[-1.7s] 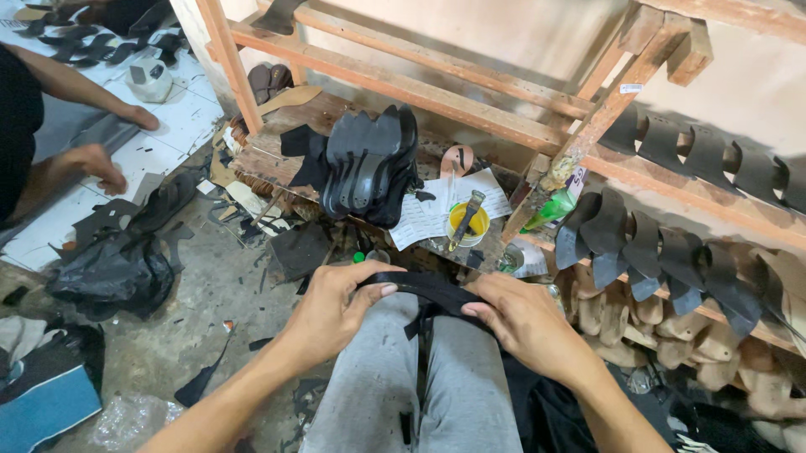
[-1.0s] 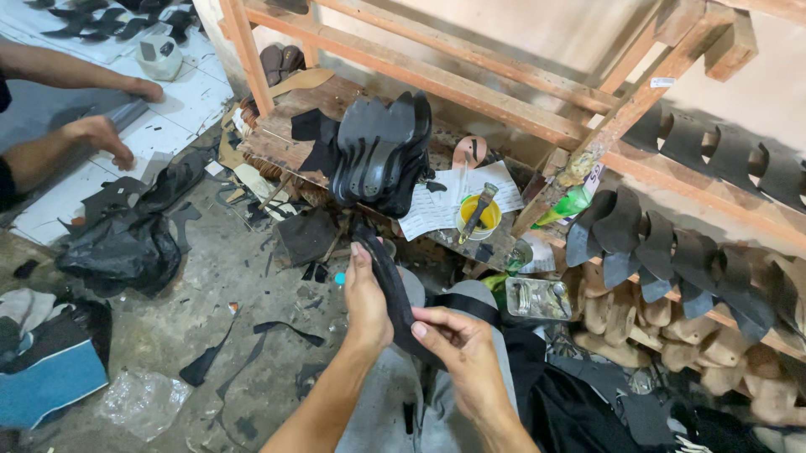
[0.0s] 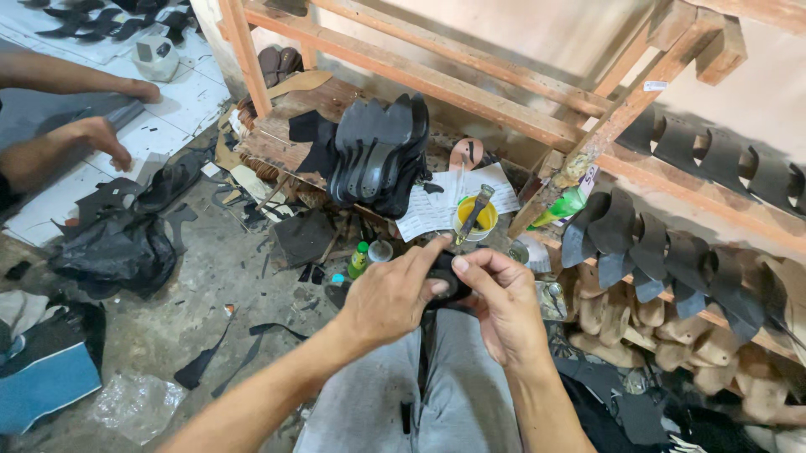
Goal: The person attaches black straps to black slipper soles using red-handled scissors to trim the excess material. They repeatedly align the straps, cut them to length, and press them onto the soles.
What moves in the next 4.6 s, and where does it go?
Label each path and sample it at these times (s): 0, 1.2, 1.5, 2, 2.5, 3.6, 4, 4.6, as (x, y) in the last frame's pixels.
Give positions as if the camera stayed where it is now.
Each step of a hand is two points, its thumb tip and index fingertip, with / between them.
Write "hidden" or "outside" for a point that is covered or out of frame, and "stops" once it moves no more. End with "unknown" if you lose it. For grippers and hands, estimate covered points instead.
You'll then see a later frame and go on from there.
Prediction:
black pointed slipper sole with edge trim: (443, 274) (421, 301) (420, 289) (438, 277) (441, 289) (359, 140) stops
black strap: (463, 303) (463, 303) (463, 303) (463, 303) (463, 303) (463, 303) (466, 309) (489, 302)
left hand: (446, 287)/(448, 238) (399, 262)/(408, 252) (406, 261)/(401, 246) (416, 276)/(422, 280) (428, 289)/(427, 288) (409, 208)/(403, 179) (447, 327)/(449, 309) (429, 275)/(445, 283)
right hand: (462, 267)/(460, 271) (426, 292)/(428, 289) (436, 282)/(432, 288) (471, 278)/(460, 288) (477, 290)/(465, 300) (479, 301)/(492, 278) (482, 304)/(486, 305) (534, 305)/(536, 302)

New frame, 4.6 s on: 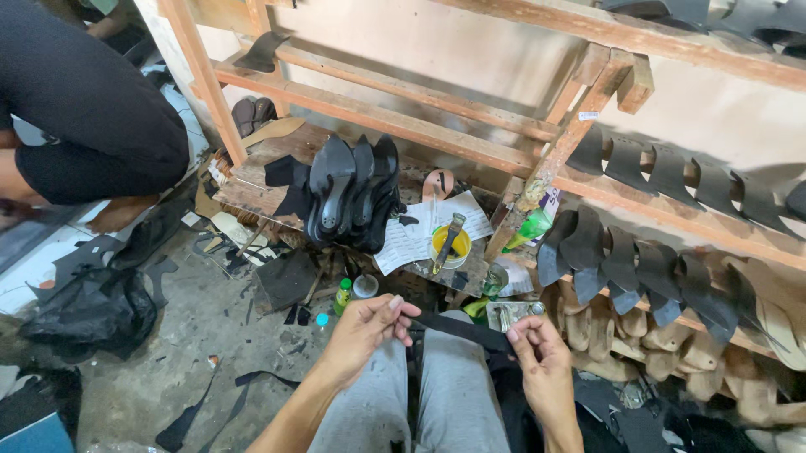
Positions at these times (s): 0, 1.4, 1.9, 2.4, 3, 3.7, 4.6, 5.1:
black pointed slipper sole: (261, 52) (271, 37) (332, 234) (362, 318) (403, 334) (409, 340) stops
black strap: (460, 330) (397, 260) (443, 255) (460, 278) (478, 305) (444, 346) (454, 356) (450, 360)
left hand: (401, 309)/(417, 315) (270, 53)/(274, 35) (321, 198)/(287, 159) (347, 285)/(355, 276) (389, 310)/(394, 290) (392, 316)/(404, 298) (385, 316)/(389, 291) (392, 321)/(395, 291)
right hand: (507, 328)/(509, 325) (405, 265)/(410, 252) (451, 275)/(445, 269) (466, 301)/(467, 286) (481, 324)/(486, 305) (440, 349)/(442, 332) (432, 350)/(439, 330) (431, 349)/(432, 334)

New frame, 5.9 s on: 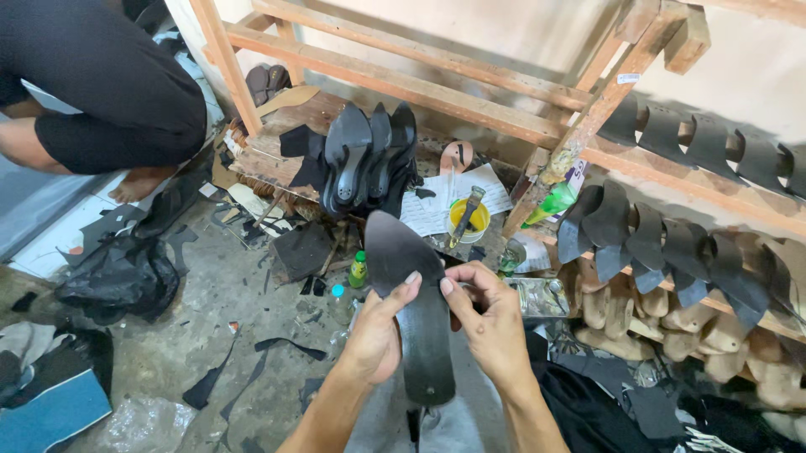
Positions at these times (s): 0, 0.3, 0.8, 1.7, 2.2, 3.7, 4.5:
black pointed slipper sole: (419, 306) (410, 291) (387, 274) (385, 248) (342, 234) (404, 338) (405, 334)
black strap: (469, 292) (456, 300) (453, 268) (455, 302) (434, 286) (438, 265) (422, 299)
left hand: (412, 282)/(420, 270) (402, 267)/(427, 252) (387, 245)/(418, 251) (384, 247)/(415, 251) (344, 216)/(372, 233) (400, 280)/(402, 276) (382, 265)/(419, 273)
right hand: (441, 287)/(443, 281) (433, 307)/(438, 276) (446, 299)/(438, 271) (430, 314)/(431, 285) (450, 307)/(442, 285) (463, 305)/(458, 283) (421, 317)/(422, 289)

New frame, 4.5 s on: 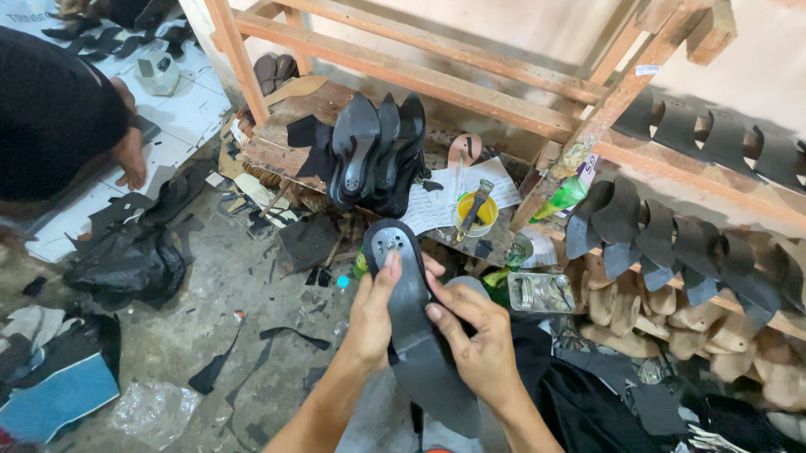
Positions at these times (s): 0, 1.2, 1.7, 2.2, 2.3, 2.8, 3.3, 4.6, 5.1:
black pointed slipper sole: (413, 327) (413, 309) (405, 301) (429, 319) (420, 318) (428, 282) (411, 271) (413, 320) (400, 322)
black strap: (431, 292) (444, 302) (463, 325) (455, 302) (464, 294) (467, 273) (456, 275) (435, 314) (370, 340)
red-handled scissors: outside outside outside outside hidden hidden hidden (473, 376) (465, 372)
left hand: (391, 256)/(428, 265) (385, 247)/(423, 277) (372, 255)/(408, 273) (431, 282)/(454, 291) (449, 290)/(466, 289) (443, 267)/(439, 275) (428, 267)/(424, 255) (437, 308)/(424, 306) (431, 304)/(419, 292)
right hand: (429, 311)/(431, 282) (461, 312)/(450, 314) (449, 341)/(445, 317) (512, 311)/(485, 276) (512, 305)/(478, 271) (490, 351)/(493, 320) unknown

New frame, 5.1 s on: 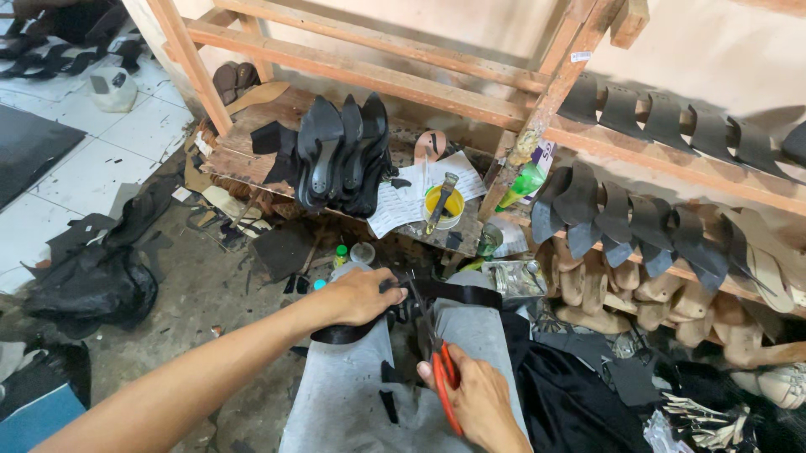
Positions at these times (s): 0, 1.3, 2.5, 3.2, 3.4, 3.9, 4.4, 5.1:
black pointed slipper sole: (375, 315) (361, 312) (406, 301) (435, 301) (430, 305) (385, 253) (334, 234) (376, 329)
black strap: (346, 335) (331, 336) (378, 355) (399, 363) (399, 366) (407, 306) (373, 260) (383, 279)
left hand: (403, 294)/(392, 285) (391, 284)/(384, 266) (386, 276)/(433, 273) (415, 285)/(417, 278) (407, 289)/(421, 275) (361, 243)/(372, 255) (307, 231)/(326, 230) (390, 314)/(383, 324)
right hand: (422, 367)/(442, 357) (434, 372)/(431, 378) (437, 262)/(456, 235) (461, 243)/(447, 239) (452, 234)/(437, 229) (414, 242)/(407, 253) (392, 297)/(389, 298) (420, 254)/(428, 274)

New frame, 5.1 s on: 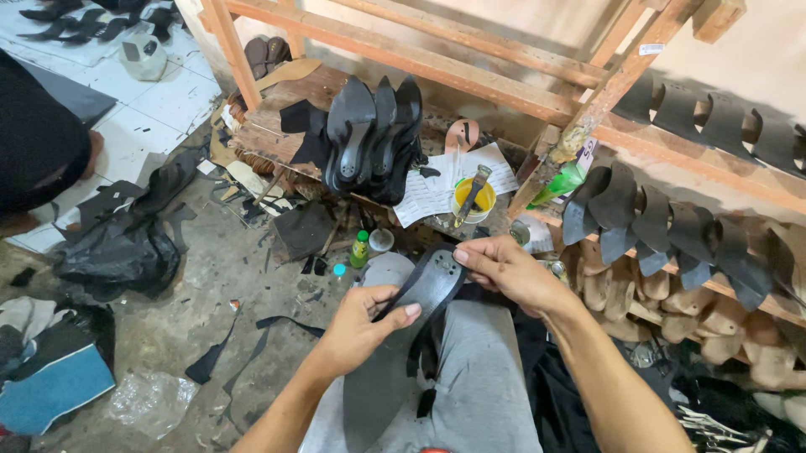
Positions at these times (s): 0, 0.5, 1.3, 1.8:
black pointed slipper sole: (403, 325) (413, 304) (423, 268) (428, 270)
black strap: (413, 274) (400, 232) (396, 206) (391, 200)
left hand: (418, 311)/(410, 320) (412, 265)/(415, 269) (402, 265)/(420, 232) (418, 264)/(446, 255)
right hand: (454, 251)/(459, 273) (425, 268)/(418, 258) (454, 295)/(422, 289) (444, 291)/(447, 274)

